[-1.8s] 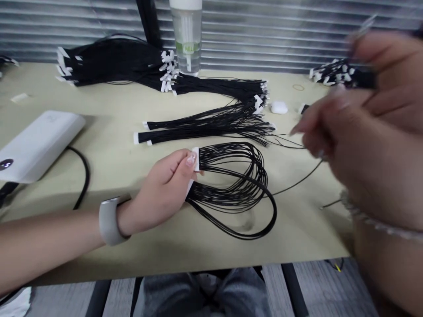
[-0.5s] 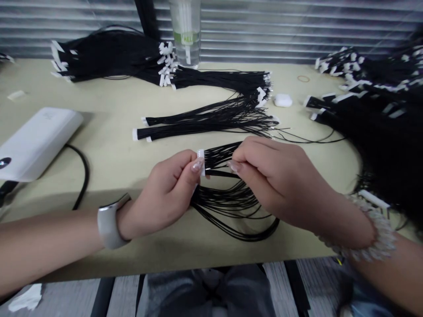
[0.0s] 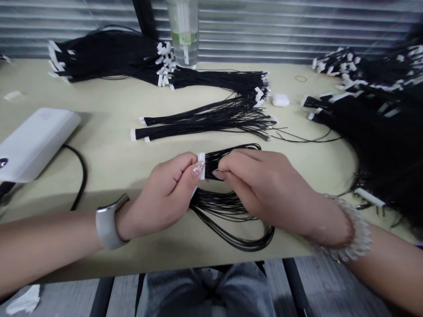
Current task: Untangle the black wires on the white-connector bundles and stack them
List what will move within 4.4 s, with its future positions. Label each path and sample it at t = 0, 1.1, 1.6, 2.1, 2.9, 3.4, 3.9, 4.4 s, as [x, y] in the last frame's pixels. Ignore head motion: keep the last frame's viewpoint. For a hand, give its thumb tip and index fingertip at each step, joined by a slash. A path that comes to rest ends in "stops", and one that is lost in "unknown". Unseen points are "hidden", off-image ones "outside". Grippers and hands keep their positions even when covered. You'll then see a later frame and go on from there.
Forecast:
black wire bundle with white connectors: [237, 210] [242, 218] [240, 214] [219, 212] [153, 117] outside [106, 34] hidden
black wire bundle with white connectors: [204, 112] [204, 112] [204, 112] [204, 112] [204, 112] [204, 112] [204, 112] [218, 99]
left hand: [202, 165]/[195, 186] [204, 165]/[201, 182] [219, 182]/[206, 182] [170, 189]/[160, 190] [49, 92]/[50, 102] outside [65, 29]/[60, 24] [150, 114]/[132, 124]
right hand: [226, 171]/[224, 177] [221, 186]/[215, 161] [242, 159]/[242, 145] [243, 166]/[251, 164] [229, 68]/[213, 44] outside/[164, 8] [226, 41]/[226, 24] [236, 98]/[237, 95]

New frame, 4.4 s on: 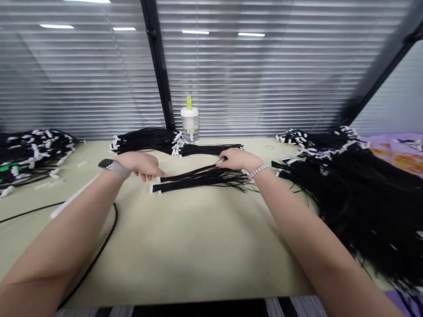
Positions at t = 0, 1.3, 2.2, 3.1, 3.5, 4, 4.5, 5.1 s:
black wire bundle with white connectors: [202, 171] [200, 140] [208, 203] [208, 207] [212, 204] [204, 188] [198, 183] [201, 154]
right hand: [218, 165]/[220, 162] [223, 170]/[233, 171] [173, 171]/[189, 179] [180, 160]/[185, 174] [188, 158]/[185, 156] [195, 160]/[187, 169] [189, 179]/[193, 176] [207, 161]/[219, 164]

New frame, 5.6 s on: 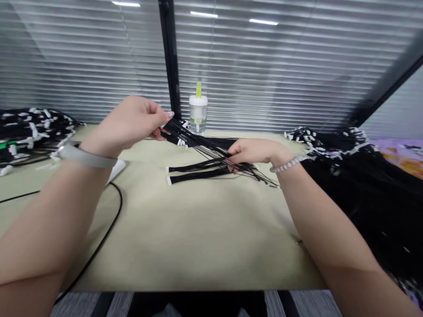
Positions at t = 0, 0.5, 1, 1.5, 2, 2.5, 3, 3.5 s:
black wire bundle with white connectors: [215, 151] [210, 144] [216, 114] [245, 79] [272, 43] [324, 39] [312, 46] [268, 82]
left hand: [172, 117]/[166, 127] [163, 111]/[154, 122] [161, 95]/[157, 110] [237, 162]/[231, 172] [236, 163]/[233, 152] [211, 159]/[210, 156] [194, 143]/[190, 106] [199, 153]/[205, 122]
right hand: [227, 165]/[235, 170] [230, 159]/[245, 157] [230, 116]/[236, 127] [242, 97]/[239, 109] [274, 70]/[264, 89] [351, 62]/[345, 80] [353, 62]/[348, 79] [305, 77]/[293, 100]

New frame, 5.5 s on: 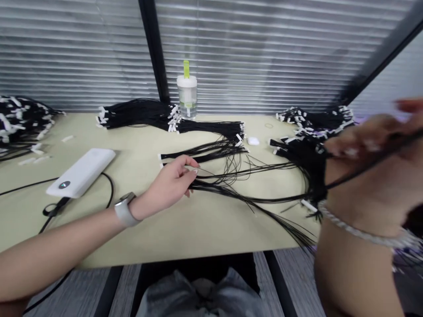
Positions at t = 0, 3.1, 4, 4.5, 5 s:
black wire bundle with white connectors: [258, 195] [232, 206] [233, 213] [227, 196] [222, 194]
left hand: [198, 171]/[196, 170] [184, 181]/[187, 192] [187, 188]/[192, 196] [187, 172]/[188, 186] [189, 176]/[191, 190]
right hand: [375, 121]/[359, 117] [199, 197]/[203, 206] [200, 203]/[206, 210] [244, 150]/[241, 149] [223, 162]/[216, 153]

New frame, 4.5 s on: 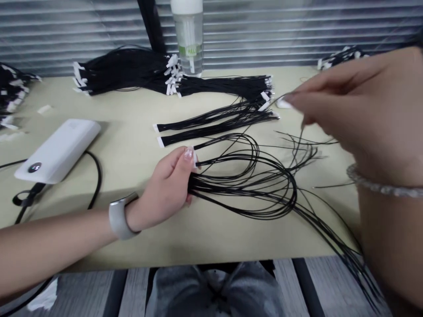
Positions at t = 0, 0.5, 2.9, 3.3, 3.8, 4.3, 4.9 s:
black wire bundle with white connectors: [258, 187] [253, 186] [241, 204] [258, 189] [239, 168] [239, 186] [253, 195]
right hand: [293, 108]/[286, 106] [257, 129]/[244, 112] [220, 163]/[245, 177] [254, 156]/[247, 160] [207, 150]/[237, 154] [224, 161]/[239, 168] [243, 158]/[251, 164]

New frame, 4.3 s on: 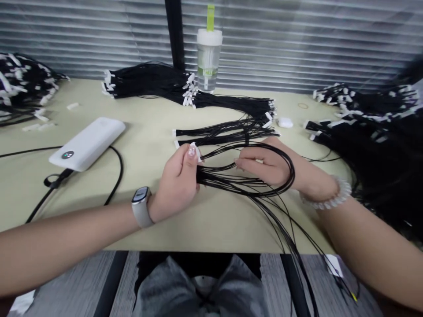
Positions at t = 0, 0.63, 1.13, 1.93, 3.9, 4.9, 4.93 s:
black wire bundle with white connectors: [251, 185] [262, 193] [261, 196] [249, 197] [261, 212] [257, 195] [257, 195]
left hand: [198, 149]/[202, 166] [206, 154]/[209, 170] [210, 162]/[209, 181] [211, 161]/[209, 180] [209, 157]/[210, 173] stops
right hand: [239, 164]/[249, 172] [254, 163]/[260, 169] [312, 107]/[313, 80] [241, 167]/[243, 171] [231, 187]/[236, 197] [256, 166]/[255, 172] [262, 162]/[260, 167]

